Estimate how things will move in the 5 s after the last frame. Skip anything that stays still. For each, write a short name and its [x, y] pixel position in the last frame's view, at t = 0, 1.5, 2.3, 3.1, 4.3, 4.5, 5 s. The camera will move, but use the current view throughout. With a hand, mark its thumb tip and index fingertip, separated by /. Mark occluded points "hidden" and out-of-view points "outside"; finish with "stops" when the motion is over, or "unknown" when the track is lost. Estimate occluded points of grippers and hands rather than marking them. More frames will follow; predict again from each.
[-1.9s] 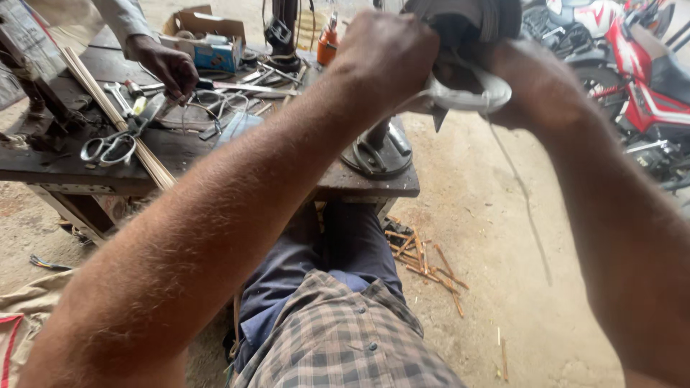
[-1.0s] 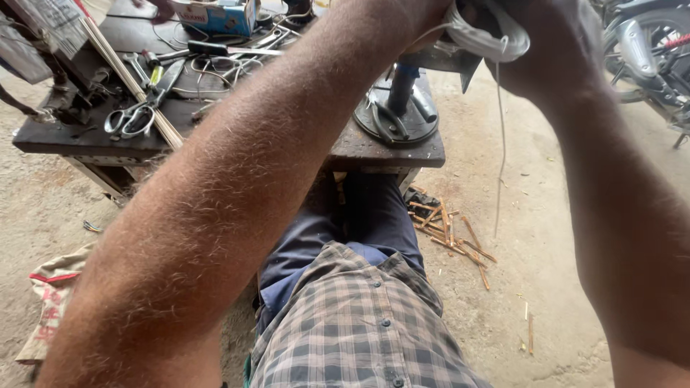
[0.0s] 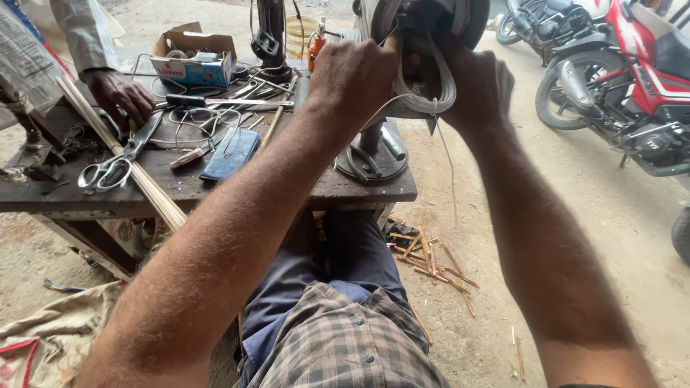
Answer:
cylindrical metal motor stator: [423, 22] [445, 10] outside outside outside outside outside
white wire coil: [425, 84] [445, 155] [451, 109] [451, 95] [422, 76] [423, 74] [429, 72]
left hand: [410, 77]/[383, 55] [413, 96]/[412, 74] [414, 66]/[411, 47] [403, 93]/[378, 88] [378, 90]/[363, 70] [374, 92]/[359, 71] [387, 92]/[368, 70]
right hand: [408, 74]/[429, 32] [459, 102]/[470, 87] [443, 73]/[454, 52] [448, 99]/[456, 81] [442, 87]/[453, 72] [444, 84]/[453, 70] [428, 72]/[432, 43]

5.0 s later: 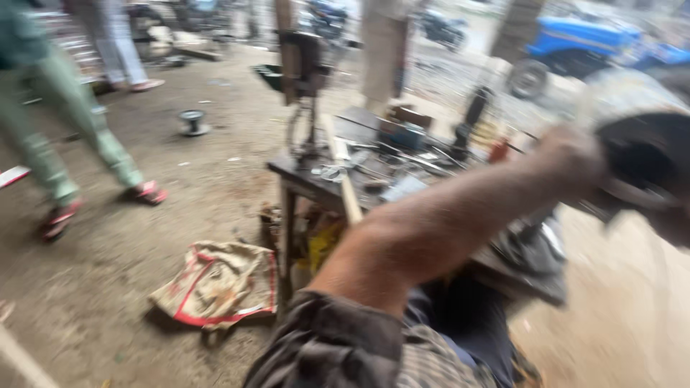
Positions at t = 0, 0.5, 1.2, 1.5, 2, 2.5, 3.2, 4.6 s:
cylindrical metal motor stator: [638, 124] [648, 132] [647, 146] [649, 146] [640, 174] [651, 153] [653, 139] [655, 138]
white wire coil: [636, 194] [638, 212] [628, 206] [629, 207] [631, 195] [625, 215] [650, 219] [679, 213]
left hand: [583, 196]/[569, 175] [587, 207]/[572, 182] [596, 195]/[589, 177] [591, 203]/[582, 183] [590, 190]/[582, 175] [586, 194]/[574, 190] [611, 218]/[626, 202] [624, 205]/[650, 194]

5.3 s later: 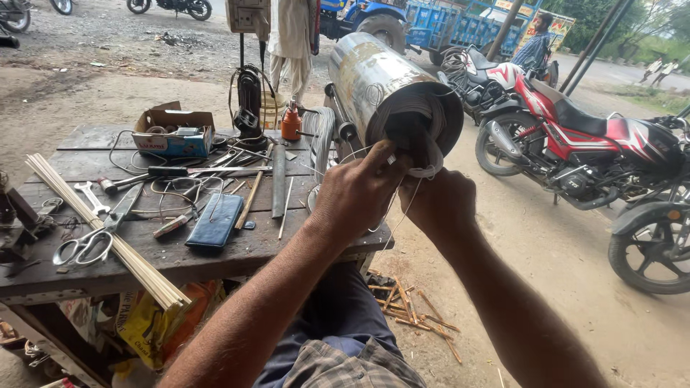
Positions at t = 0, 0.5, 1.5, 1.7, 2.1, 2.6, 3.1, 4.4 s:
white wire coil: [423, 162] [423, 161] [421, 153] [419, 151] [413, 158] [424, 153] [383, 156] [362, 152]
left hand: [395, 177]/[404, 163] [400, 178]/[406, 159] [393, 163]/[402, 149] [396, 165]/[401, 149] [394, 167]/[399, 151] [402, 160]/[407, 146] [359, 164]/[363, 146] [336, 166]/[331, 153]
right hand: [403, 178]/[419, 168] [407, 172]/[421, 162] [411, 191]/[423, 185] [430, 175]/[442, 154] [419, 170]/[429, 137] [413, 152]/[409, 119] [388, 177]/[407, 141] [388, 120]/[385, 73]

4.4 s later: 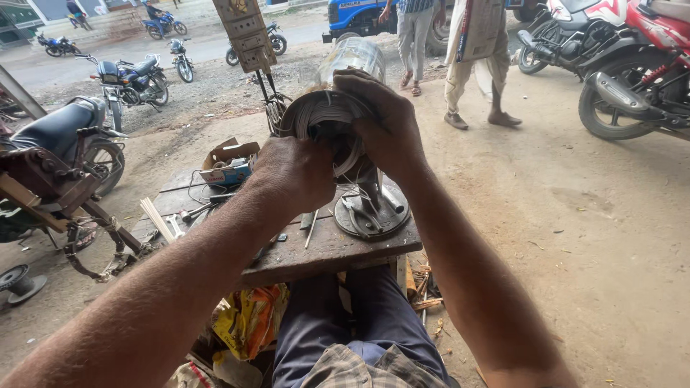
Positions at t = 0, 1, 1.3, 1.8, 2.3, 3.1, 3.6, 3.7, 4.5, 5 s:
cylindrical metal motor stator: [345, 92] [344, 95] [347, 95] [344, 92] [342, 96] [338, 98] [337, 92] [340, 95] [327, 104] [335, 100]
white wire coil: [347, 160] [347, 160] [344, 162] [343, 158] [335, 148] [342, 152] [343, 152] [340, 149] [349, 143] [346, 147]
left hand: [318, 179]/[320, 165] [322, 177]/[316, 184] [319, 178]/[312, 167] [316, 173]/[304, 166] [315, 165]/[308, 158] [319, 168]/[316, 164] [320, 169]/[315, 164] [319, 170]/[313, 167] [337, 169]/[316, 149] [329, 165]/[320, 150]

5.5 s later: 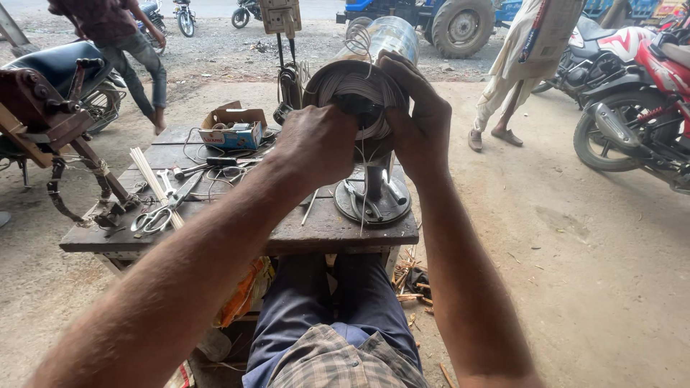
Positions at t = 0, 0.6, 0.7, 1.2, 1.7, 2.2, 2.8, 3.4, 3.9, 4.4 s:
cylindrical metal motor stator: [364, 78] [366, 77] [366, 75] [366, 86] [359, 74] [356, 71] [357, 79] [390, 86] [385, 74] [398, 67]
white wire coil: [371, 127] [368, 131] [368, 131] [374, 131] [354, 121] [362, 119] [365, 117] [375, 124] [375, 124] [443, 108]
left hand: [336, 150]/[335, 145] [359, 164]/[347, 139] [358, 163]/[350, 139] [355, 140]/[358, 131] [336, 130]/[342, 119] [338, 131]/[337, 128] [345, 152]/[347, 122] [339, 168]/[332, 146] [411, 116]/[423, 75] [437, 105]/[461, 53]
right hand: [391, 109]/[389, 63] [391, 108]/[388, 64] [390, 108]/[388, 63] [388, 112]/[388, 77] [372, 108]/[362, 71] [368, 110]/[370, 71] [385, 115]/[389, 80] [444, 120]/[462, 86] [495, 102]/[515, 98] [459, 160]/[450, 126]

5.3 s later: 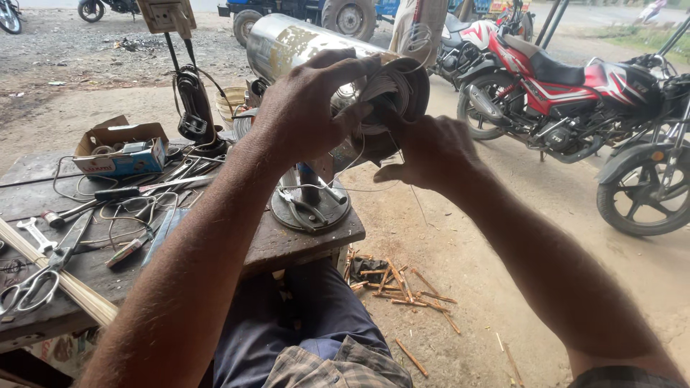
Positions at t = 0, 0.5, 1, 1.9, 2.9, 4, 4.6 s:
cylindrical metal motor stator: [334, 67] [331, 66] [336, 67] [352, 73] [343, 77] [359, 92] [356, 87]
left hand: [362, 112]/[372, 65] [364, 109]/[373, 58] [357, 115]/[370, 59] [358, 118]/[359, 57] [358, 112]/[361, 64] [354, 119]/[345, 72] [356, 121]/[345, 68]
right hand: [377, 180]/[377, 109] [377, 177]/[377, 116] [374, 176]/[370, 111] [383, 153]/[383, 135] [377, 171]/[383, 121] [385, 167]/[391, 125] [387, 164]/[395, 122]

